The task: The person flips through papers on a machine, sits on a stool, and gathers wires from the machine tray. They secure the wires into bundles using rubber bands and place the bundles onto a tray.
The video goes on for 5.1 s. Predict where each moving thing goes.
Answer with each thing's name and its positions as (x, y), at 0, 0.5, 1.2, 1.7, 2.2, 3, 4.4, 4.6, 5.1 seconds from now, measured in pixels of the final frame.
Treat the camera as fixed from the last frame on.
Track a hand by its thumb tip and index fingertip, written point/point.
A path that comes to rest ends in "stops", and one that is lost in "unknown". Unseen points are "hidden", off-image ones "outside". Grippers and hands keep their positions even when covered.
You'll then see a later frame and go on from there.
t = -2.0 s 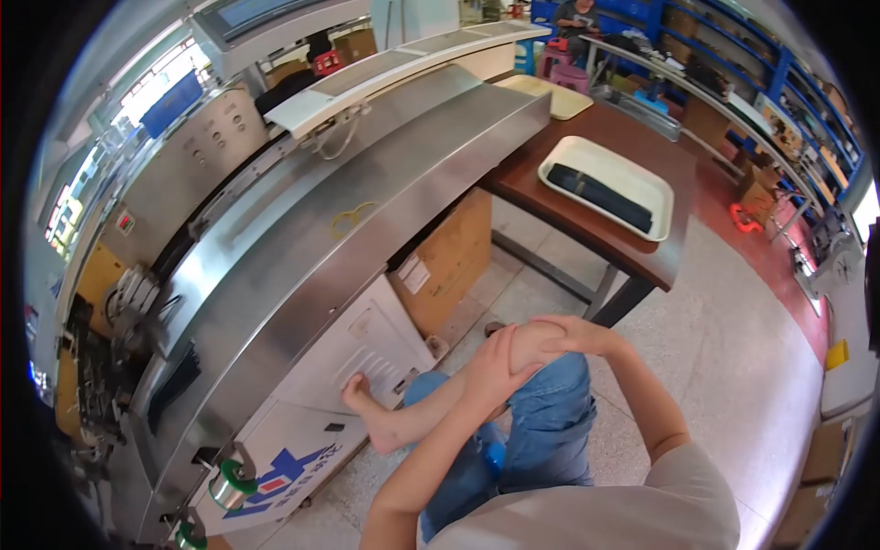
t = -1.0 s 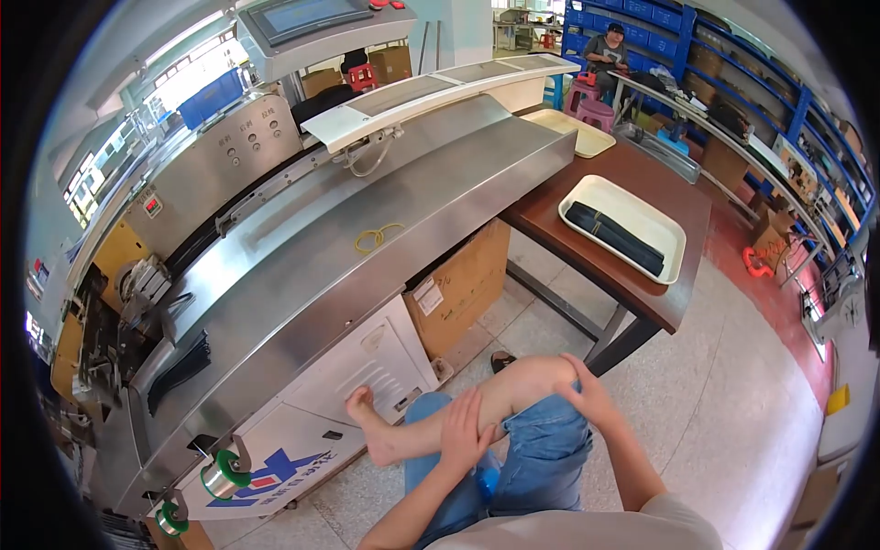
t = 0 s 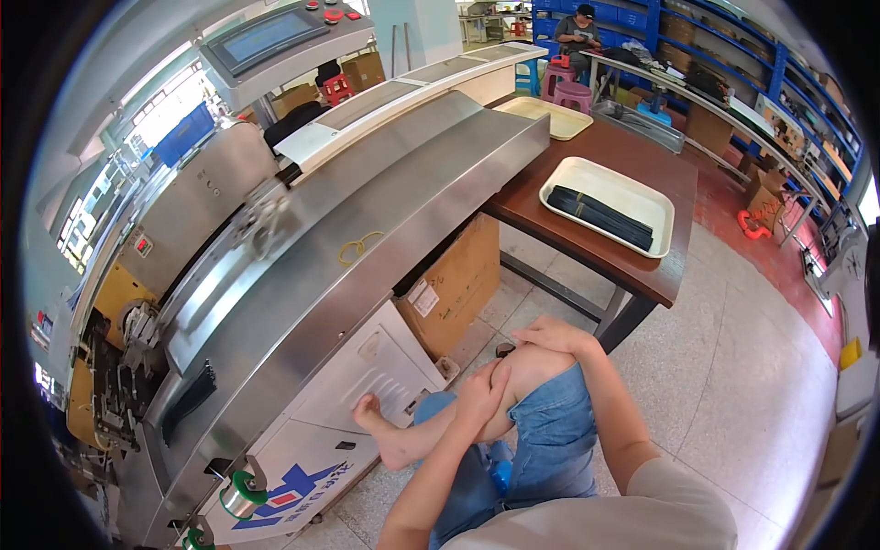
left hand: (506, 369)/(500, 362) (474, 405)/(465, 388) (488, 442)/(463, 398) (471, 438)/(451, 404) (471, 438)/(451, 405) (474, 438)/(451, 405) (472, 435)/(457, 402) (471, 436)/(456, 403) (500, 433)/(471, 392)
right hand: (514, 334)/(522, 347) (517, 331)/(524, 348) (489, 412)/(472, 393) (490, 421)/(462, 396) (477, 425)/(470, 405) (488, 429)/(471, 390) (485, 425)/(476, 394) (480, 422)/(476, 395) (476, 402)/(479, 396)

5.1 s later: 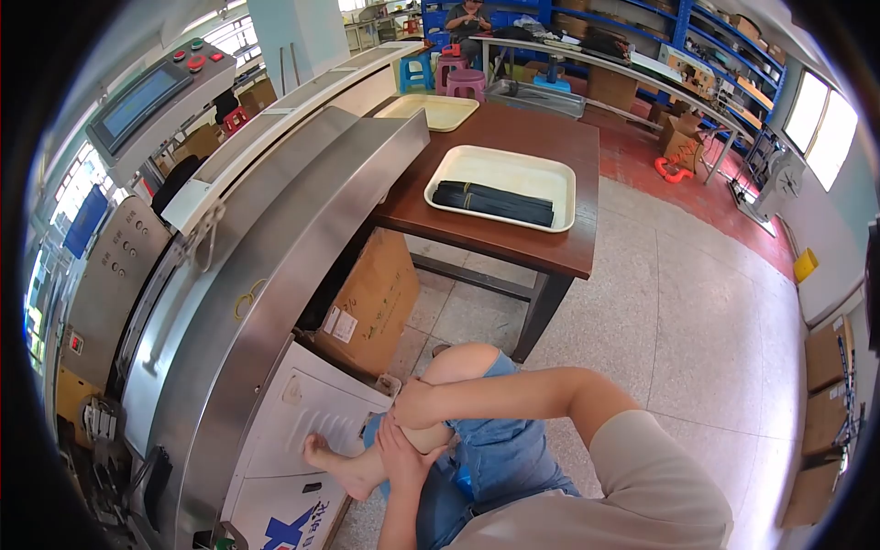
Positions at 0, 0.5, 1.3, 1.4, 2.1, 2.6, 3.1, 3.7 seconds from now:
left hand: (439, 446)/(396, 415) (422, 445)/(393, 420) (399, 448)/(382, 432) (398, 452)/(379, 434) (410, 455)/(381, 426) (422, 455)/(387, 423) (418, 444)/(390, 422) (399, 457)/(378, 438)
right hand: (406, 421)/(410, 415) (426, 434)/(396, 414) (395, 433)/(392, 422) (401, 429)/(396, 419) (425, 441)/(401, 428) (428, 434)/(410, 415) (419, 429)/(403, 418) (415, 440)/(408, 415)

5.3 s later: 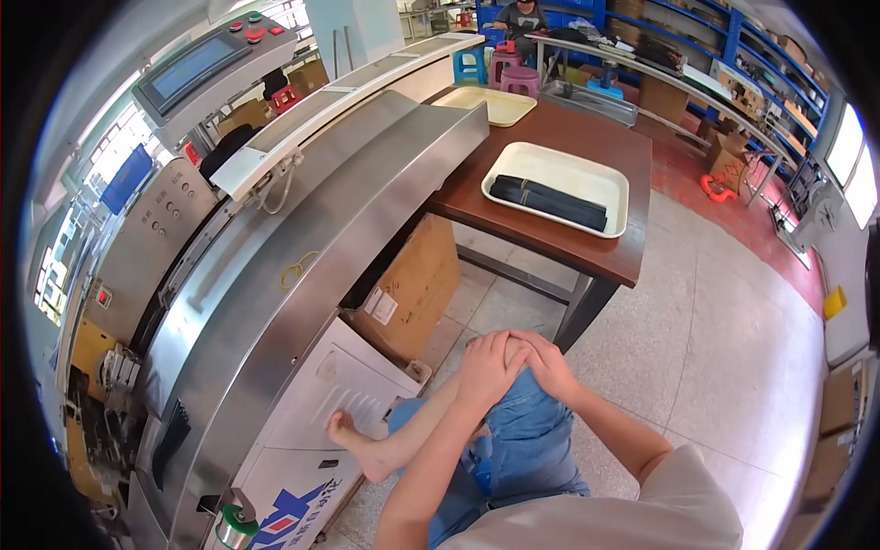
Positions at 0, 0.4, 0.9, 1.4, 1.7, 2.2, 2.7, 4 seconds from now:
left hand: (519, 353)/(508, 330) (444, 403)/(436, 388) (474, 355)/(478, 354) (468, 358)/(468, 357) (459, 371)/(451, 363) (450, 445)/(427, 419) (445, 441)/(414, 411) (435, 457)/(406, 431)

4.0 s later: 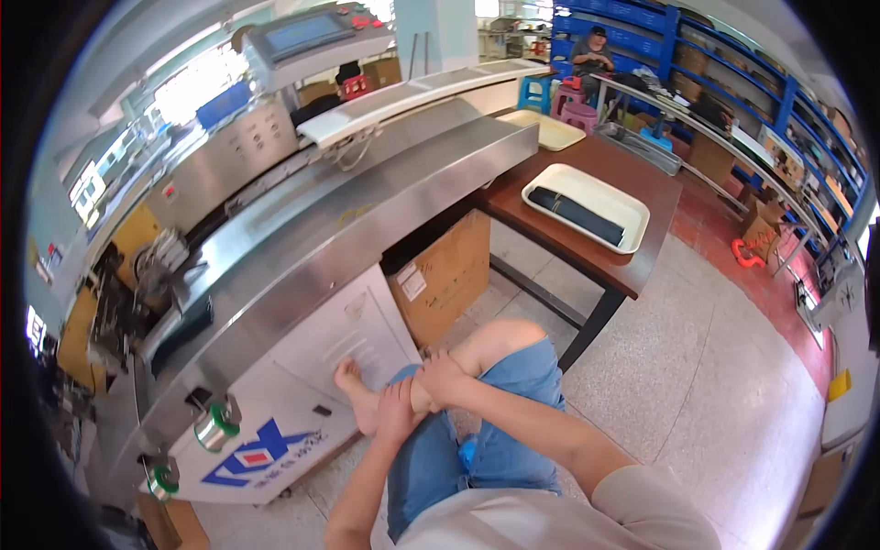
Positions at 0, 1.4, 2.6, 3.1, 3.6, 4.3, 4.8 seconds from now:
left hand: (428, 411)/(409, 379) (451, 420)/(435, 403) (467, 422)/(446, 405) (461, 424)/(439, 413) (448, 444)/(438, 435) (464, 473)/(452, 461) (463, 474)/(456, 462)
right hand: (439, 406)/(429, 372) (443, 418)/(446, 397) (456, 402)/(456, 397) (445, 404)/(445, 399) (464, 401)/(462, 396) (508, 396)/(510, 391) (528, 403)/(528, 399)

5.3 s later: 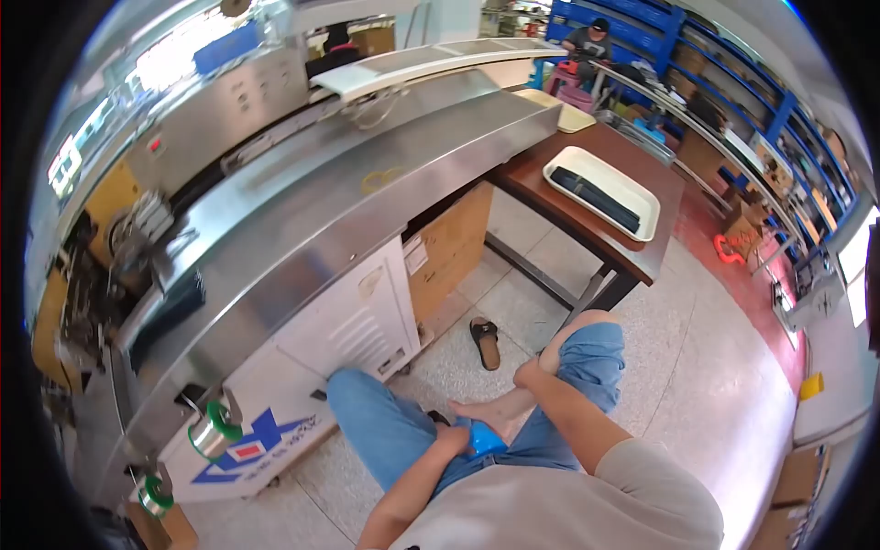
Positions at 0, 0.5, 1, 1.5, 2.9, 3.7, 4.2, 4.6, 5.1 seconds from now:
left hand: (471, 452)/(458, 441) (469, 455)/(458, 437) (471, 453)/(457, 434) (470, 453)/(469, 424) (473, 454)/(466, 430) stops
right hand: (522, 383)/(522, 380) (529, 390)/(527, 389) (528, 390)/(527, 388) (528, 391)/(528, 389) (503, 398)/(514, 393) (501, 397)/(512, 392) unknown

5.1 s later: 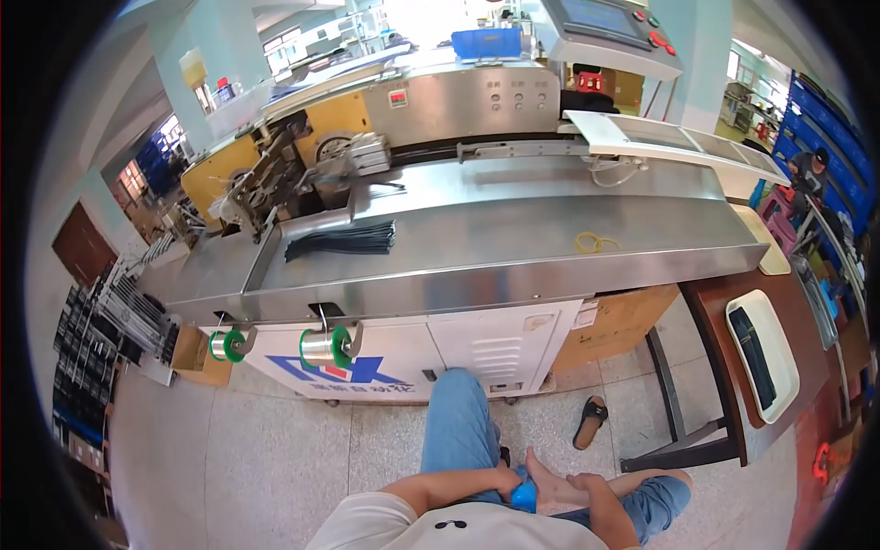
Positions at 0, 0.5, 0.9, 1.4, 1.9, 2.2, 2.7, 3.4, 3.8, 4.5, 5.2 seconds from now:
small bunch of black wires: (385, 186) (385, 186) (385, 186) (385, 186) (342, 218) (343, 194) (576, 432) (551, 447) stops
left hand: (508, 504)/(515, 486) (507, 503)/(513, 487) (373, 309)/(386, 294) (288, 208)/(302, 221) (287, 206)/(302, 206) (288, 188)/(300, 178) (577, 438)/(579, 449) (568, 442)/(568, 455) (566, 441)/(565, 451) (559, 437)/(563, 444) (559, 444)/(560, 451)

